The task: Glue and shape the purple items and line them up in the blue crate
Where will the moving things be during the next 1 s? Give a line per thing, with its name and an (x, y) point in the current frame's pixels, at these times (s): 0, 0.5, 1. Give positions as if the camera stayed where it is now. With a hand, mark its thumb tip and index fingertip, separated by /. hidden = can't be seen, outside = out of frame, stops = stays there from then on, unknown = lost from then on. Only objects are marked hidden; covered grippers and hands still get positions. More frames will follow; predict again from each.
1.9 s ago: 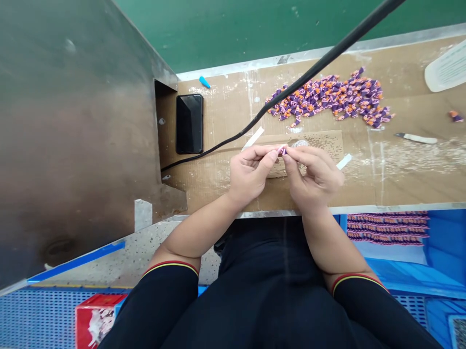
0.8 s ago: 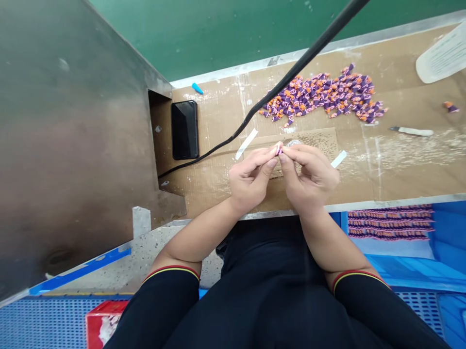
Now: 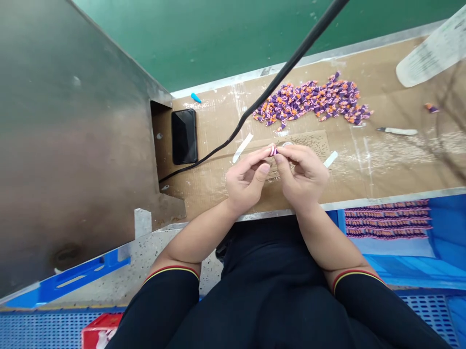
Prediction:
small purple and pink figurine: (274, 151) (359, 164) (355, 170)
left hand: (269, 168)/(274, 150) (267, 164)/(274, 154) (266, 161)/(275, 161)
right hand: (275, 155)/(270, 151) (359, 165)/(355, 168) (364, 173)/(353, 167)

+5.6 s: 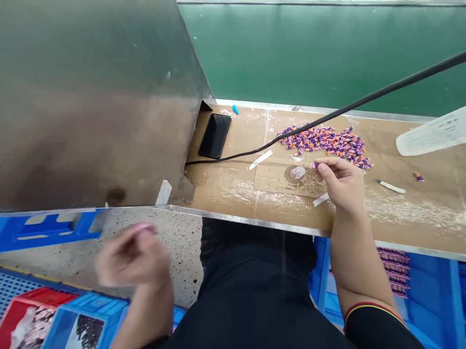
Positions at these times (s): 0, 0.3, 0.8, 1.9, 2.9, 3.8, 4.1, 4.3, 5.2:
small purple figurine body: (316, 165) (308, 165) (301, 166) (292, 169) (288, 169) (290, 167) (290, 164) (308, 173) (379, 228)
small pink plastic piece: (146, 231) (278, 181) (286, 167) (284, 165) (285, 168) (288, 165) (289, 162) (306, 170) hidden
left hand: (172, 218)/(170, 220) (279, 183)/(277, 181) (291, 168)/(286, 160) (288, 162)/(283, 167) (288, 169)/(288, 172) (285, 175)/(293, 168) (287, 172)/(290, 165) (290, 175)/(290, 162) (286, 170)/(286, 165)
right hand: (315, 162)/(312, 163) (307, 163)/(306, 161) (301, 167)/(300, 165) (291, 173)/(289, 167) (284, 173)/(283, 172) (287, 170)/(284, 168) (290, 167)/(285, 165) (310, 177)/(305, 170) (380, 231)/(375, 225)

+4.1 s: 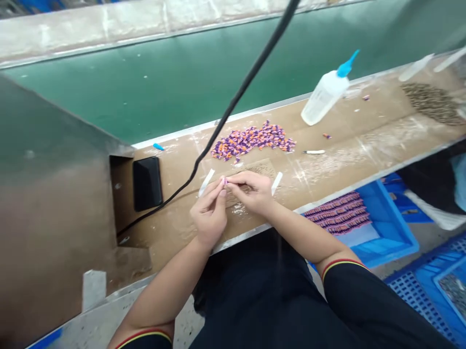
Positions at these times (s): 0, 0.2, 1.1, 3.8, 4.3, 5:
small purple figurine body: (226, 181) (245, 180) (324, 189) hidden hidden hidden
small pink plastic piece: (224, 180) (242, 179) hidden hidden hidden hidden
right hand: (226, 184)/(222, 184) (247, 183)/(242, 179) (325, 191)/(321, 189) (374, 223)/(371, 219) unknown

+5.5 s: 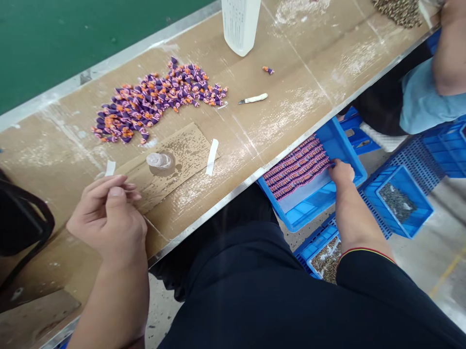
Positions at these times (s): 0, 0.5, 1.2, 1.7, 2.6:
right hand: (328, 168)/(331, 163) (324, 175)/(322, 174) (321, 175)/(320, 173) (314, 172)/(314, 173) (327, 161)/(327, 156)

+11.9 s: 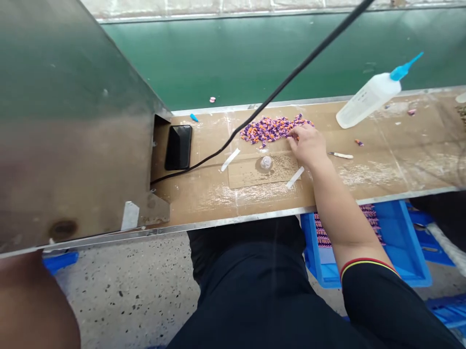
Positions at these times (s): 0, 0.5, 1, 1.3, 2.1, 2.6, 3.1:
small purple figurine body: hidden hidden (285, 148) (271, 158) (256, 161) (250, 160) (251, 161)
small pink plastic piece: hidden (206, 229) (251, 160) (250, 156) (248, 156) (247, 158) (248, 160)
right hand: (289, 140)/(288, 139) (295, 137)/(294, 139) (281, 148)/(282, 148) (270, 159)/(269, 163) (257, 163)/(255, 159) (251, 163)/(248, 161) (251, 166)/(248, 163)

